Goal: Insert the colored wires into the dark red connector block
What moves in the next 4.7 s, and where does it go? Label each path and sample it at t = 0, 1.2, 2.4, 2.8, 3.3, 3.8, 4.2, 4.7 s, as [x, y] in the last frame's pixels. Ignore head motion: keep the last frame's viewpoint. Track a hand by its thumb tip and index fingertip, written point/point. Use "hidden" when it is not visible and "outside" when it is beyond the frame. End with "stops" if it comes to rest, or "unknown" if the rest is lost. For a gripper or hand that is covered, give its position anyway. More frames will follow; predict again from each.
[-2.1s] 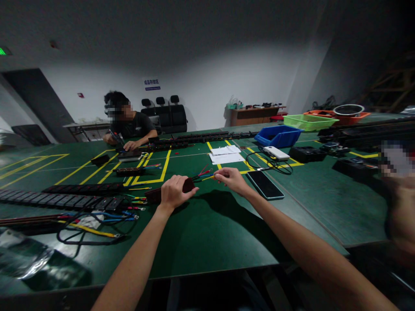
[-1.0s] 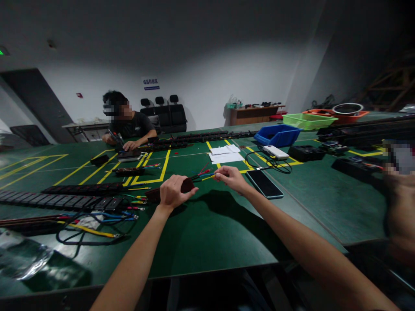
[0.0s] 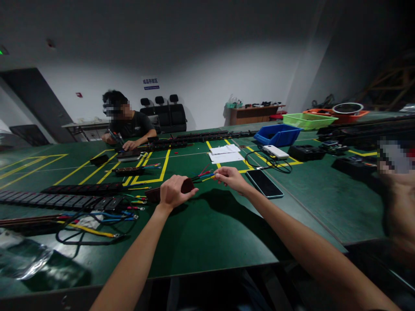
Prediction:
right hand: [214, 176]/[214, 175] [215, 176]/[211, 174] [215, 175]/[213, 176] [215, 176]/[212, 177] [214, 176]/[213, 179] [217, 168]/[214, 176] [214, 177]/[215, 179] [214, 177]/[215, 179]

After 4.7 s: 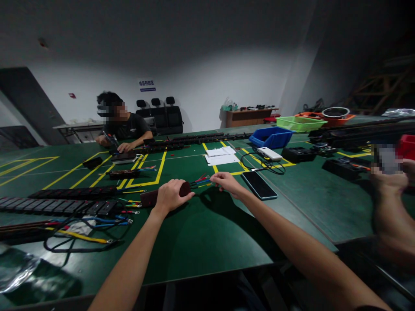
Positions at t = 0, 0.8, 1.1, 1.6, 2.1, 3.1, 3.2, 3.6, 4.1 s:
right hand: [210, 180]/[211, 181] [211, 178]/[213, 182] [210, 176]/[212, 179] [207, 182]/[209, 178] [207, 181]/[209, 178] [209, 176]/[210, 182] [209, 175]/[210, 181] [212, 172]/[211, 180] [212, 172]/[211, 182]

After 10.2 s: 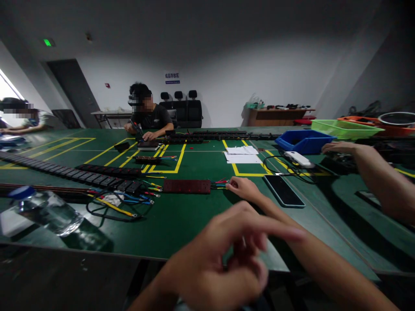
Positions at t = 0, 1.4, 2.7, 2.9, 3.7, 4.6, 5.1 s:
right hand: [227, 185]/[231, 188] [226, 177]/[230, 189] [232, 172]/[232, 184] [231, 171]/[229, 181] [232, 173]/[233, 184] [231, 173]/[231, 185] [229, 174]/[228, 181]

